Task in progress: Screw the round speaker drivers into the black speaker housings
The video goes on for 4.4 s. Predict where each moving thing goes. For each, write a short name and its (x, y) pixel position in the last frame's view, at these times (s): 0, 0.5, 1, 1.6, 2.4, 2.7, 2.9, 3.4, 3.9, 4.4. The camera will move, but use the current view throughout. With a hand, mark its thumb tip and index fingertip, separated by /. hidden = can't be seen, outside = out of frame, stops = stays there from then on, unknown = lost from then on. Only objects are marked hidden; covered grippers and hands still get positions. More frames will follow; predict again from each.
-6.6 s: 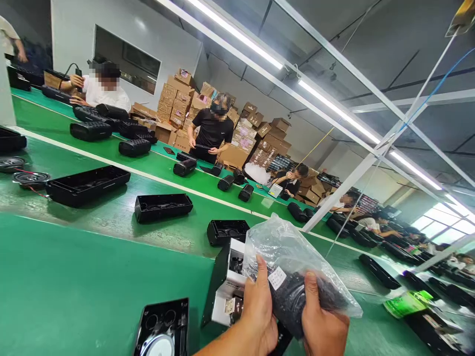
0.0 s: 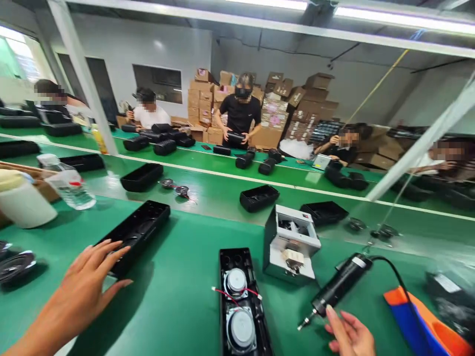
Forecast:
black electric screwdriver: (340, 284) (338, 279) (351, 300) (372, 232) (295, 234) (288, 237) (290, 238) (304, 239) (345, 233) (330, 234)
black speaker housing with two silver drivers: (241, 307) (245, 305) (238, 303) (248, 295) (252, 296) (251, 295) (250, 291) (252, 284) (254, 278) (254, 278)
black speaker housing with white lettering: (132, 235) (180, 215) stops
left hand: (131, 268)/(133, 253) (244, 342)/(255, 294) (232, 279)/(234, 264) (241, 260)/(247, 246) (240, 272)/(249, 254) (240, 276)/(252, 257) (240, 276)/(252, 256) (249, 287)/(260, 297) (283, 227)/(291, 231) (270, 254)/(276, 250)

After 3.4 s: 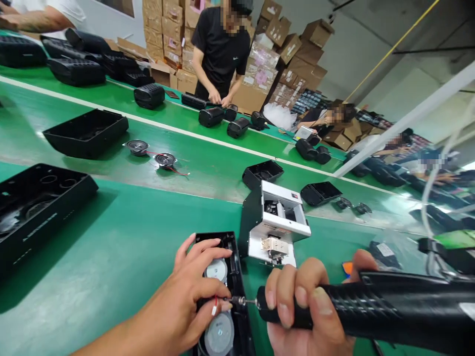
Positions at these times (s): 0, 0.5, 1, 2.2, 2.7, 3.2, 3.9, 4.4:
black electric screwdriver: (371, 307) (458, 288) (410, 280) hidden (309, 273) (297, 264) (420, 268) (349, 349)
black speaker housing with two silver drivers: (220, 297) (225, 305) (225, 305) (219, 303) (219, 302) (222, 296) (222, 301) (220, 307)
left hand: (216, 295)/(230, 308) (270, 216)/(278, 221) (250, 256)/(257, 248) (205, 308)/(215, 317) (204, 308)/(213, 316) (208, 279)/(211, 275) (206, 268)/(208, 264) (204, 274)/(209, 266)
right hand: (321, 278)/(365, 253) (330, 244)/(400, 233) (319, 255)/(365, 237) unknown

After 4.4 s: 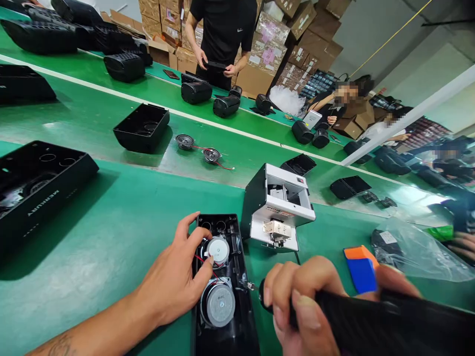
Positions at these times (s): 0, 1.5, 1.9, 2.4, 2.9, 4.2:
black electric screwdriver: (367, 321) (340, 294) (327, 289) (315, 280) (413, 310) hidden
black speaker housing with two silver drivers: (220, 282) (222, 277) (222, 274) (219, 270) (222, 273) (218, 278)
left hand: (205, 253)/(210, 246) (205, 251)/(212, 246) (205, 252)/(212, 246) (205, 253)/(213, 244) (201, 245)/(210, 236) (197, 242)/(207, 222)
right hand: (304, 290)/(309, 299) (264, 272)/(302, 246) (261, 274)/(295, 260) (260, 271)/(295, 256) (326, 280)/(382, 261) unknown

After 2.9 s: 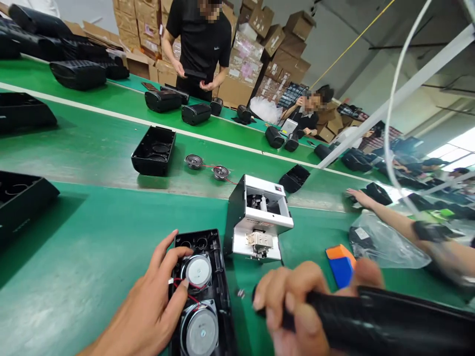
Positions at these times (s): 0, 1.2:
left hand: (180, 269)/(190, 257) (176, 266)/(187, 241)

